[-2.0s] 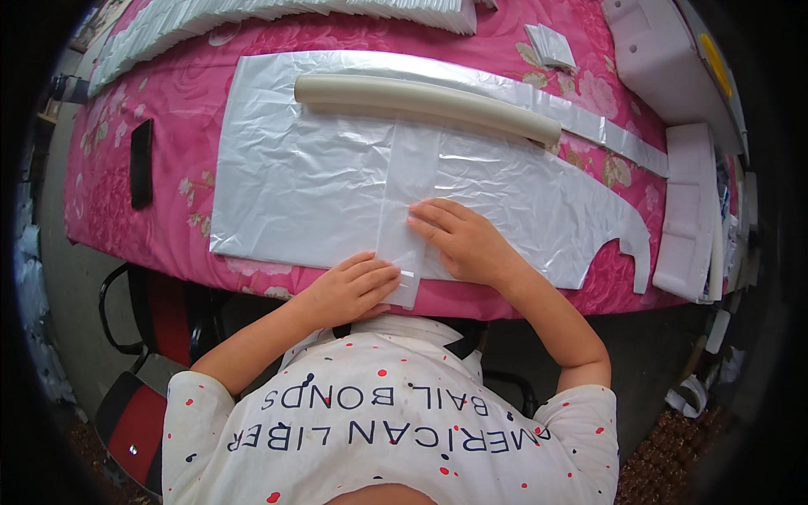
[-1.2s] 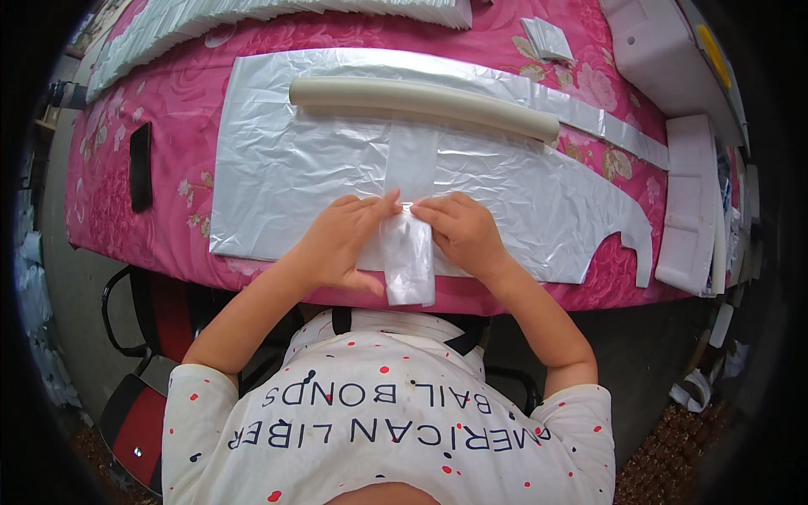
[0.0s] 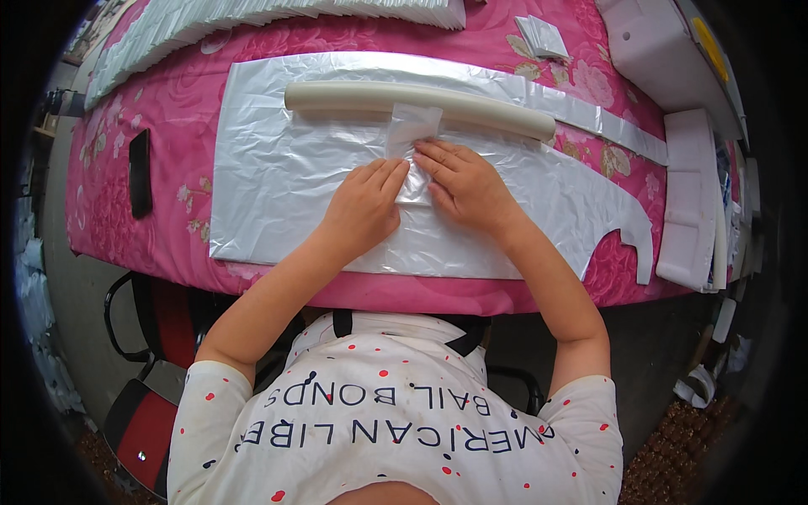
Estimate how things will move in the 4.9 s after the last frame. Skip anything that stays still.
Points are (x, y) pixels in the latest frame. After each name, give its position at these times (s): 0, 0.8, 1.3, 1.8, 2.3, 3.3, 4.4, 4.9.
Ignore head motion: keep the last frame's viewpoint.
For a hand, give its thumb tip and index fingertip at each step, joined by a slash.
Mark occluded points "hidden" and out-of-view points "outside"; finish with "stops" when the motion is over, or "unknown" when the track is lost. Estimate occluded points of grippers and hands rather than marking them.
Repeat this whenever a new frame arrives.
cream plastic tube: (420, 101) (420, 101) (420, 101) (420, 101) (420, 101) (420, 101) (412, 122) (448, 175)
folded white plastic apron: (413, 164) (406, 217) (397, 188) (414, 187) (410, 184) (378, 273) (546, 38) (546, 38)
left hand: (394, 203)/(407, 165) (378, 253)/(402, 230) (383, 206)/(358, 166) (429, 222)/(402, 154) (428, 247)/(401, 167) (369, 287)/(383, 239) (397, 254)/(399, 194) (473, 260)/(492, 215)
right hand: (435, 186)/(419, 158) (434, 237)/(423, 230) (418, 193)/(428, 207) (419, 192)/(428, 206) (449, 230)/(466, 227) (409, 286)/(399, 252) (503, 169)/(509, 137) (581, 226)/(588, 201)

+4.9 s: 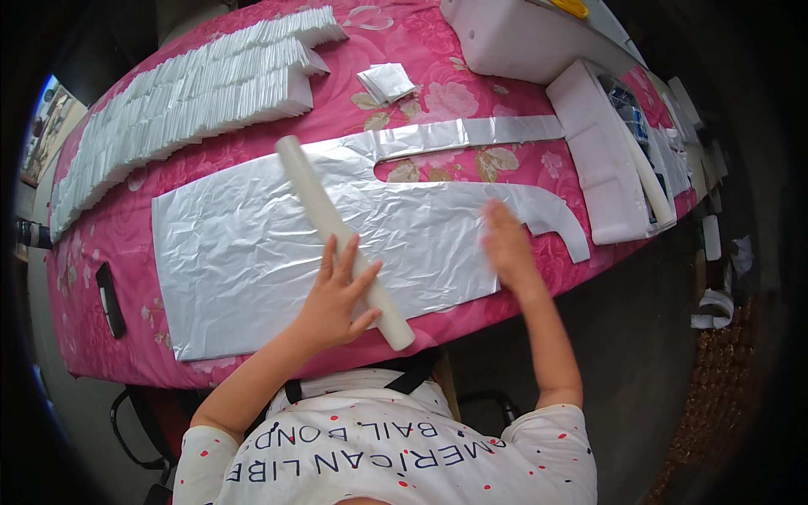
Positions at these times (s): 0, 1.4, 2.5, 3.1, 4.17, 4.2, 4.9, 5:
cream plastic tube: (341, 242) (376, 242) (389, 239) (384, 247) (375, 258) stops
thin white plastic apron sheet: (366, 227) (335, 245) (303, 256) (313, 246) (312, 236) (313, 235) (296, 244) (293, 243)
left hand: (378, 311)/(380, 266) (412, 317)/(411, 265) (228, 296)/(234, 285) (198, 278)/(194, 258) (364, 277)/(356, 236) stops
right hand: (489, 239)/(488, 212) (483, 250)/(488, 247) (506, 248)/(522, 221) (394, 365)/(419, 357) (385, 147)/(372, 160) (393, 142)/(378, 151) (471, 84)/(464, 64) (326, 147)/(320, 123)

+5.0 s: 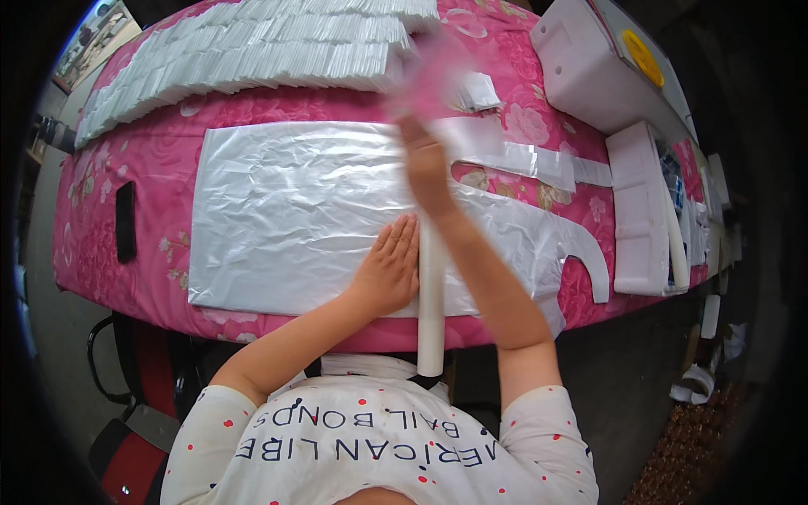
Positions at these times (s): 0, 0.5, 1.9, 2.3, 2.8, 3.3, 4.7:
cream plastic tube: (432, 252) (432, 252) (324, 252) (294, 243) (221, 230) (258, 236) (272, 268)
thin white plastic apron sheet: (360, 215) (344, 210) (280, 238) (256, 229) (213, 208) (246, 225) (274, 223)
left hand: (414, 269)/(416, 226) (419, 268)/(419, 226) (216, 303)/(219, 280) (218, 339)/(215, 313) (241, 339)/(210, 311) (261, 361)/(278, 333) (237, 339)/(299, 358)
right hand: (418, 132)/(416, 108) (224, 270)/(217, 229) (322, 328)/(303, 288) (307, 298)/(282, 262) (188, 255)/(183, 220) (243, 209)/(228, 206) (266, 328)/(269, 316)

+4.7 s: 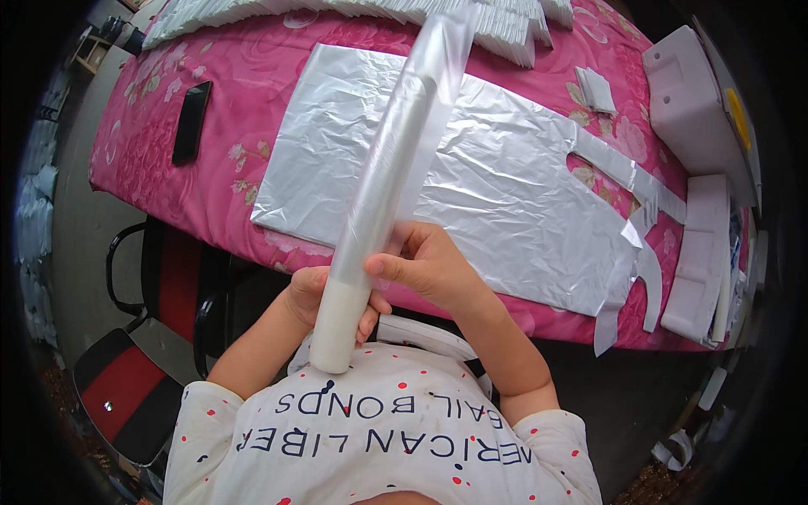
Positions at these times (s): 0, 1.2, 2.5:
cream plastic tube: (376, 202) (373, 260) (443, 221)
thin white plastic apron sheet: (401, 151) (403, 226) (471, 187)
left hand: (311, 273)/(381, 309) (345, 314)/(348, 310) (418, 247)/(446, 218)
right hand: (363, 267)/(359, 254) (471, 159)/(467, 161) (519, 112)/(516, 112)

